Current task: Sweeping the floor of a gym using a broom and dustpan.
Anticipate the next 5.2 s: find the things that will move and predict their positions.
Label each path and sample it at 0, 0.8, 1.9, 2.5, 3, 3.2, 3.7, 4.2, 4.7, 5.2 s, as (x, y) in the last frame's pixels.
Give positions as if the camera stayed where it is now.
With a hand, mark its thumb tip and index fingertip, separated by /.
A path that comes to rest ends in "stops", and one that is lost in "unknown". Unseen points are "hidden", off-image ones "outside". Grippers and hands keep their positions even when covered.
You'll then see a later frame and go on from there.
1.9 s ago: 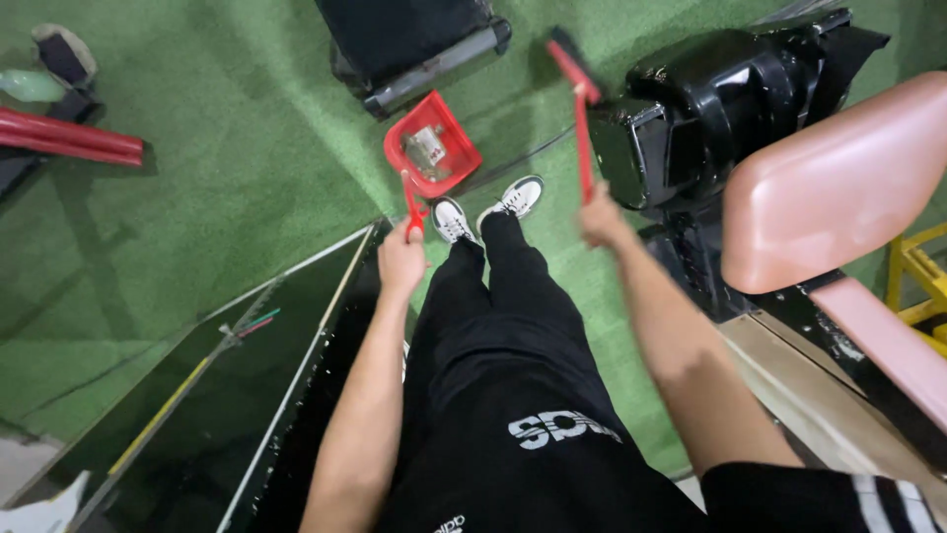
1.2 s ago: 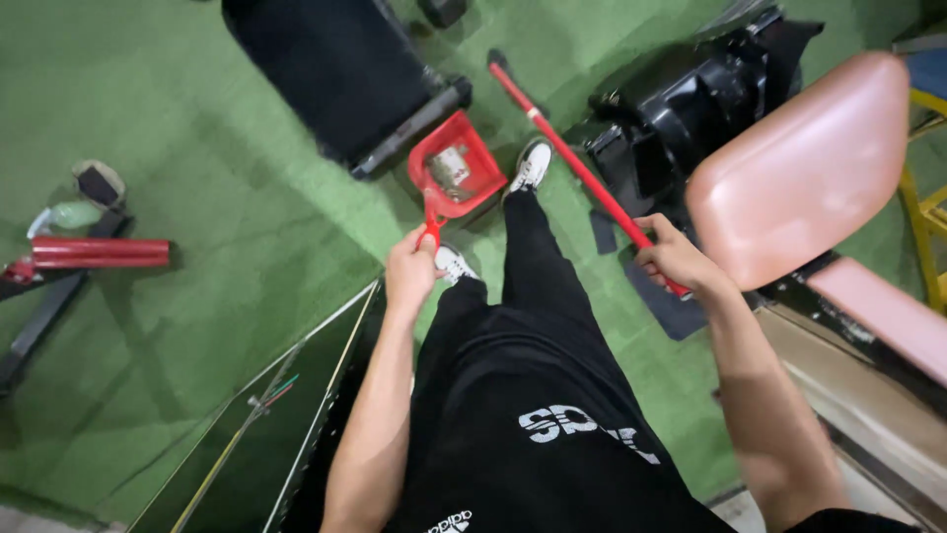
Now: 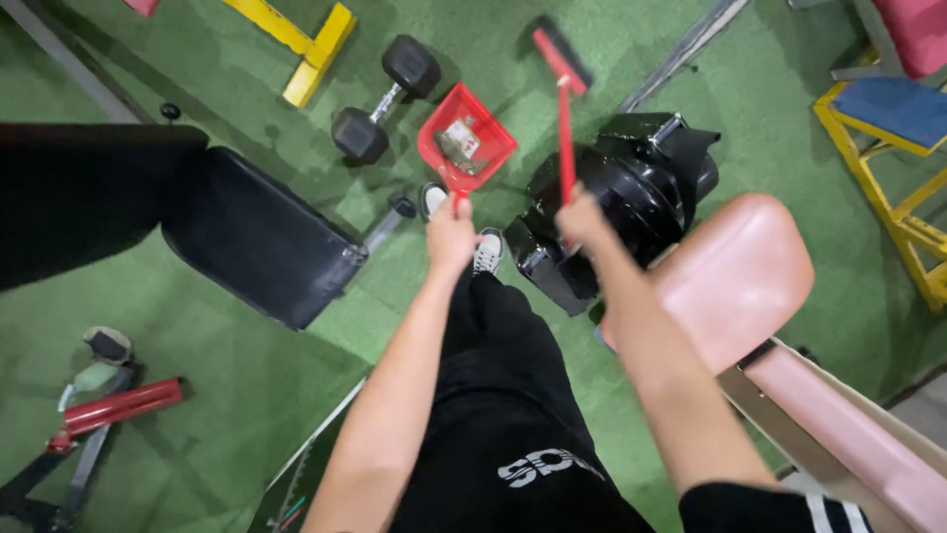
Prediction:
red long-handled dustpan: (465, 144) (420, 106) outside outside outside outside outside outside outside outside
red broom with black bristles: (565, 111) (511, 110) outside outside outside outside outside outside outside outside
left hand: (463, 199)/(459, 191) (453, 172)/(446, 166) outside outside outside outside outside outside outside outside
right hand: (568, 212)/(568, 197) (523, 226)/(528, 201) outside outside outside outside outside outside outside outside

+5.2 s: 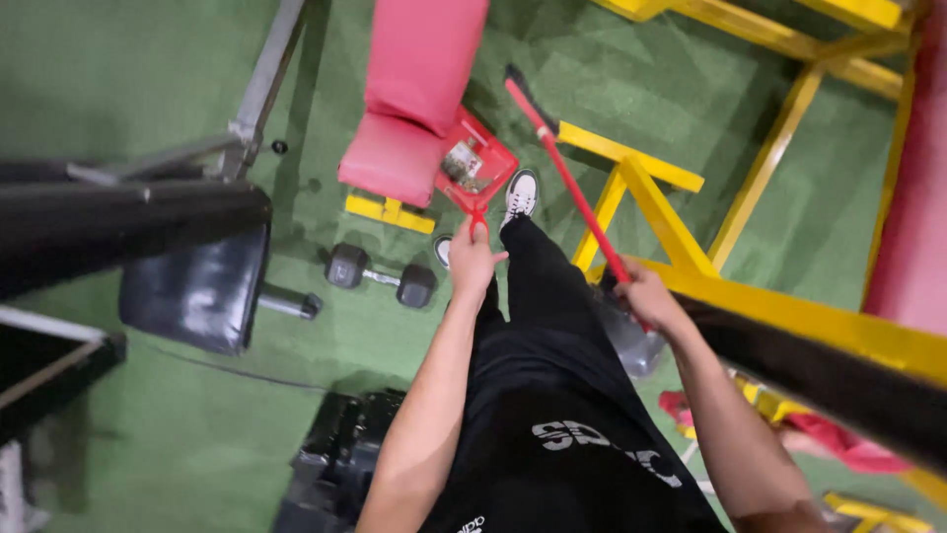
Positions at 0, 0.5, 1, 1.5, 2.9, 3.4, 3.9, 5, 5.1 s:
red long-handled dustpan: (473, 166) (562, 57) outside outside outside (790, 2) (886, 44) (945, 15) outside
red broom with black bristles: (571, 185) (672, 106) (714, 118) (728, 75) (665, 29) (792, 118) (841, 145) (832, 89) (849, 108)
left hand: (480, 222)/(479, 209) (537, 143)/(533, 130) (623, 56)/(614, 45) outside outside outside (840, 16)/(820, 19) outside outside
right hand: (617, 290)/(610, 259) (651, 201)/(661, 182) (675, 168)/(678, 168) (741, 147)/(736, 138) (632, 109)/(635, 103) (727, 181)/(734, 179) (796, 176)/(787, 185) (795, 113)/(783, 118) (810, 131)/(798, 136)

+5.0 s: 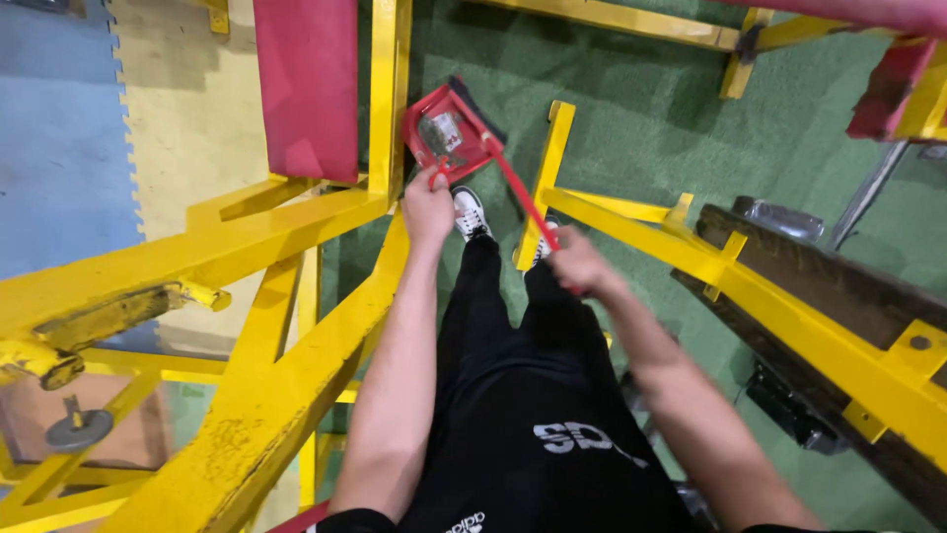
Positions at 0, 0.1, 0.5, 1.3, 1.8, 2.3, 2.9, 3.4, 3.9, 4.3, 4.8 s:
red long-handled dustpan: (447, 138) (449, 136) (447, 149) (463, 172) (528, 234) (598, 362) (657, 405) (790, 419) (905, 392) outside outside
red broom with black bristles: (512, 181) (530, 160) (506, 173) (518, 211) (606, 275) (662, 379) (712, 461) (812, 477) outside outside outside
left hand: (440, 175)/(437, 167) (438, 185)/(435, 176) (446, 213)/(443, 203) (461, 225)/(459, 211) (487, 314)/(480, 294) (515, 427)/(512, 402) (613, 429)/(613, 410) (758, 435)/(754, 416) (869, 402)/(863, 384) (943, 347)/(934, 326) outside/(944, 269)
right hand: (551, 254)/(548, 237) (569, 239)/(566, 221) (539, 253)/(535, 241) (573, 284)/(556, 260) (645, 369)/(640, 328) (723, 489)/(712, 441) outside/(729, 515) outside/(805, 517) outside/(930, 513) outside outside

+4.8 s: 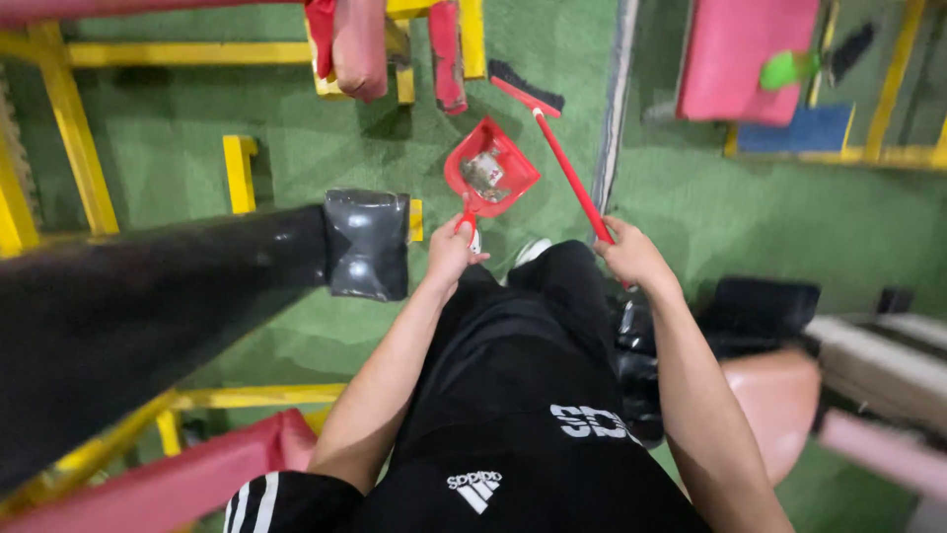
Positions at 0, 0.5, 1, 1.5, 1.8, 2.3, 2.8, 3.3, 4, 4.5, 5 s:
red long-handled dustpan: (488, 172) (463, 153) (467, 157) (463, 169) (464, 168) (476, 156) (536, 145) (704, 158) (785, 176) (796, 160) (837, 154)
red broom with black bristles: (564, 163) (548, 47) (538, 146) (543, 119) (560, 146) (563, 168) (633, 195) (770, 262) (742, 249) (767, 251) (785, 264)
left hand: (467, 224)/(471, 214) (473, 223)/(471, 214) (479, 215)/(471, 212) (481, 221)/(475, 211) (476, 207)/(472, 200) (491, 209)/(484, 198) (546, 193)/(540, 182) (671, 202)/(662, 190) (773, 207)/(763, 197) (770, 198)/(762, 184) (814, 191)/(805, 187)
right hand: (598, 247)/(605, 218) (608, 102)/(599, 78) (622, 165)/(599, 158) (590, 166)/(588, 167) (644, 170)/(623, 160) (584, 236)/(583, 230) (699, 289)/(685, 257) (788, 333)/(780, 326) (736, 327)/(730, 311) (726, 293)/(725, 294) (748, 317)/(741, 307)

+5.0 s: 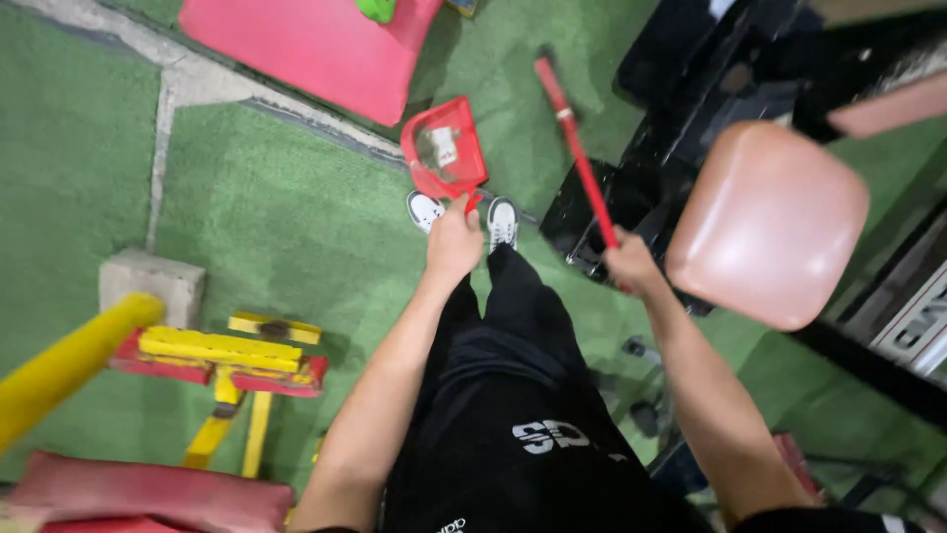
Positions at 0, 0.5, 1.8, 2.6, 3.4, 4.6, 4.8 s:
red long-handled dustpan: (444, 150) (460, 135) outside outside outside outside outside
red broom with black bristles: (577, 155) (505, 209) outside outside outside outside outside
left hand: (473, 211)/(470, 197) (482, 197)/(479, 181) (587, 45)/(570, 42) (594, 36)/(577, 36) (564, 11)/(551, 3) outside outside
right hand: (605, 252)/(595, 239) (526, 288)/(520, 266) outside outside (648, 34)/(653, 21) outside outside

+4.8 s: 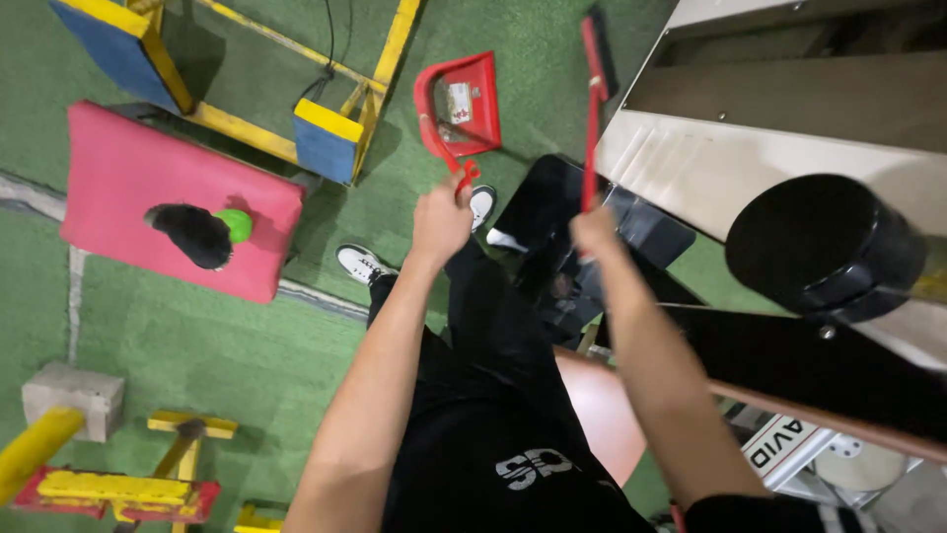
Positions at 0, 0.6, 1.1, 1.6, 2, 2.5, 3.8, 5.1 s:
red long-handled dustpan: (457, 108) (461, 102) (439, 71) (413, 45) (406, 11) outside outside outside
red broom with black bristles: (593, 124) (610, 120) (535, 125) (484, 61) (501, 79) outside outside outside
left hand: (467, 189)/(463, 170) (460, 159)/(455, 147) (440, 124)/(439, 114) (443, 147)/(431, 126) (433, 111)/(431, 88) outside outside outside
right hand: (583, 220)/(583, 211) (611, 214)/(607, 199) (576, 233)/(568, 202) (506, 159)/(511, 131) (539, 214)/(547, 172) (597, 24)/outside outside (579, 17)/(583, 14)

